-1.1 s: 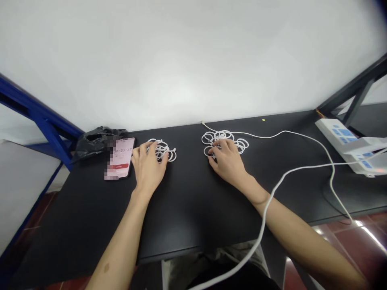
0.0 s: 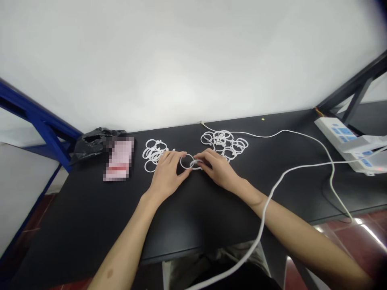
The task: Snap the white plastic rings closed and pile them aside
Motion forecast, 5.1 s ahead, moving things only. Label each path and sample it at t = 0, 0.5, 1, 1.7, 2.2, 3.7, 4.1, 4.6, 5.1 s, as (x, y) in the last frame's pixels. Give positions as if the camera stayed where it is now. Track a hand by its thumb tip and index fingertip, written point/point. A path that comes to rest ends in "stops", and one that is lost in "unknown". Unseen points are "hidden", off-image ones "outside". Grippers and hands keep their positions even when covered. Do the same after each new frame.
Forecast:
white plastic ring: (187, 161) (186, 162) (185, 161) (189, 163) (168, 155) hidden hidden hidden hidden
white plastic ring: (197, 164) (200, 158) (202, 160) (198, 160) (199, 160) (187, 169) (191, 164) (172, 155) hidden
left hand: (189, 167)/(187, 155) (189, 168)/(185, 157) (188, 166)/(184, 156) (192, 168)/(187, 159) (178, 157)/(168, 150) (186, 161)/(188, 160) (197, 170)/(193, 155) (177, 156)/(174, 145) (166, 153)/(162, 143)
right hand: (198, 163)/(194, 159) (205, 157)/(202, 157) (212, 154)/(200, 148) (198, 163)/(195, 162) (195, 166)/(195, 158) (197, 169)/(189, 165) (201, 161)/(195, 162) (205, 153)/(203, 145) (213, 150)/(216, 143)

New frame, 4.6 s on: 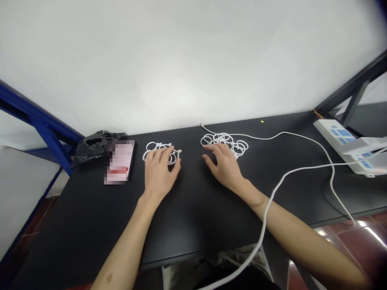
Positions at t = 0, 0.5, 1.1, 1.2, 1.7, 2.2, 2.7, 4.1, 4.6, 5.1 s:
white plastic ring: hidden hidden (201, 155) (195, 162) (191, 164) (191, 163) hidden hidden hidden hidden
left hand: (177, 159)/(175, 148) (167, 156)/(163, 145) (187, 164)/(188, 153) (190, 166)/(193, 155) (195, 171)/(193, 172) (194, 171)/(194, 170) (171, 157)/(171, 158) (193, 171)/(192, 158) (199, 176)/(194, 164) (199, 176)/(195, 164)
right hand: (205, 156)/(203, 147) (214, 152)/(216, 146) (204, 157)/(202, 156) (201, 161)/(198, 160) (198, 166)/(193, 161) (199, 163)/(195, 161) (209, 152)/(209, 145) (197, 168)/(194, 164) (198, 166)/(197, 169) (200, 165)/(198, 170)

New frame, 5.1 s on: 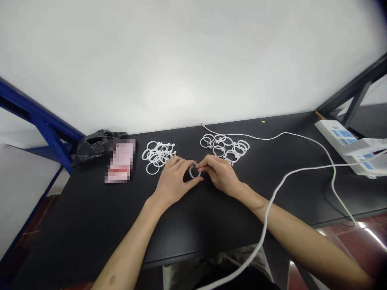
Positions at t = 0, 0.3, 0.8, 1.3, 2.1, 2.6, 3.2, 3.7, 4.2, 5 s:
white plastic ring: (195, 171) (192, 167) (185, 158) (178, 149) (178, 149) (178, 149) hidden hidden hidden hidden
white plastic ring: hidden hidden hidden hidden hidden hidden hidden (201, 151) (194, 167) (197, 167)
left hand: (200, 176)/(196, 164) (197, 172)/(193, 160) (174, 156)/(169, 144) (177, 157)/(174, 145) (197, 171)/(195, 156) (202, 174)/(197, 160) (181, 157)/(178, 145) (184, 161)/(182, 146) (201, 171)/(197, 156) (203, 174)/(199, 159)
right hand: (201, 165)/(199, 170) (198, 166)/(196, 162) (209, 155)/(215, 146) (209, 150)/(212, 145) (201, 167)/(200, 165) (202, 162)/(200, 167) (204, 152)/(207, 141) (205, 154)/(203, 153) (202, 163)/(200, 161) (199, 164)/(198, 165)

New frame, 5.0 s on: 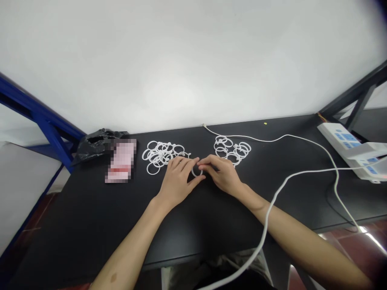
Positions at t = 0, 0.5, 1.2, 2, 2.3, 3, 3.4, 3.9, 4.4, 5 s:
white plastic ring: hidden hidden hidden hidden hidden hidden hidden (210, 151) (194, 160) (197, 172)
left hand: (203, 175)/(200, 160) (170, 154)/(165, 143) (187, 163)/(188, 154) (196, 170)/(196, 157) (202, 174)/(199, 161) (189, 168)/(188, 157) (176, 165)/(173, 154) (180, 166)/(179, 152) (194, 171)/(192, 154) (202, 178)/(198, 163)
right hand: (200, 166)/(199, 167) (202, 162)/(199, 158) (214, 154)/(221, 151) (201, 168)/(197, 167) (200, 168)/(199, 169) (208, 155)/(206, 149) (219, 148)/(223, 145) (214, 153)/(213, 152) (202, 164)/(198, 161) (200, 170)/(198, 171)

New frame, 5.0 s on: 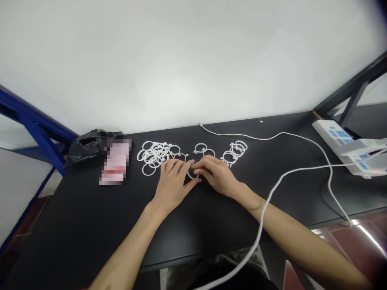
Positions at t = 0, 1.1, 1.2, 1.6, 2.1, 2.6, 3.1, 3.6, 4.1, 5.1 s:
white plastic ring: (193, 172) (159, 170) (159, 171) (160, 173) (160, 174) hidden hidden hidden hidden hidden
white plastic ring: (200, 148) (200, 148) (200, 148) (209, 148) (207, 151) (187, 171) (184, 180) (183, 180) (185, 179) (162, 174)
left hand: (198, 177)/(194, 162) (166, 173)/(157, 160) (167, 173)/(157, 160) (169, 175)/(159, 162) (170, 175)/(162, 162) (181, 183)/(183, 167) (187, 188)/(184, 188) (190, 188)/(186, 189) (187, 186)/(189, 187) (162, 173)/(164, 168)
right hand: (196, 169)/(194, 171) (204, 157)/(208, 150) (204, 158)/(209, 150) (214, 154)/(215, 144) (212, 157)/(205, 152) (196, 174)/(191, 179) (193, 181)/(184, 178) (190, 180)/(184, 178) (191, 173)/(189, 176) (219, 146)/(216, 144)

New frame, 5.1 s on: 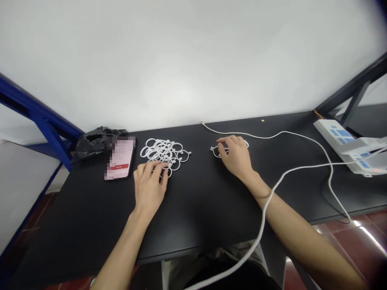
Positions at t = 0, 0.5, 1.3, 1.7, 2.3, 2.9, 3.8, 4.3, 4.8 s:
white plastic ring: hidden hidden (191, 172) (187, 169) (187, 169) (187, 173) (179, 167) (182, 181) (190, 182)
white plastic ring: hidden hidden (190, 176) (189, 178) (191, 178) (194, 171) (204, 161) (204, 164) (204, 164)
left hand: (165, 170)/(168, 165) (168, 170)/(171, 166) (185, 179)/(188, 176) (182, 176)/(184, 176) (180, 176)/(183, 177) (180, 176)/(183, 178) (173, 172)/(175, 175) (177, 175)/(181, 177) (195, 188)/(189, 174)
right hand: (221, 144)/(217, 143) (211, 152)/(213, 148) (194, 173)/(198, 171) (195, 175)/(189, 166) (196, 173)/(188, 160) (190, 180)/(192, 166) (201, 156)/(203, 159) (191, 180)/(185, 177) (193, 173)/(192, 175)

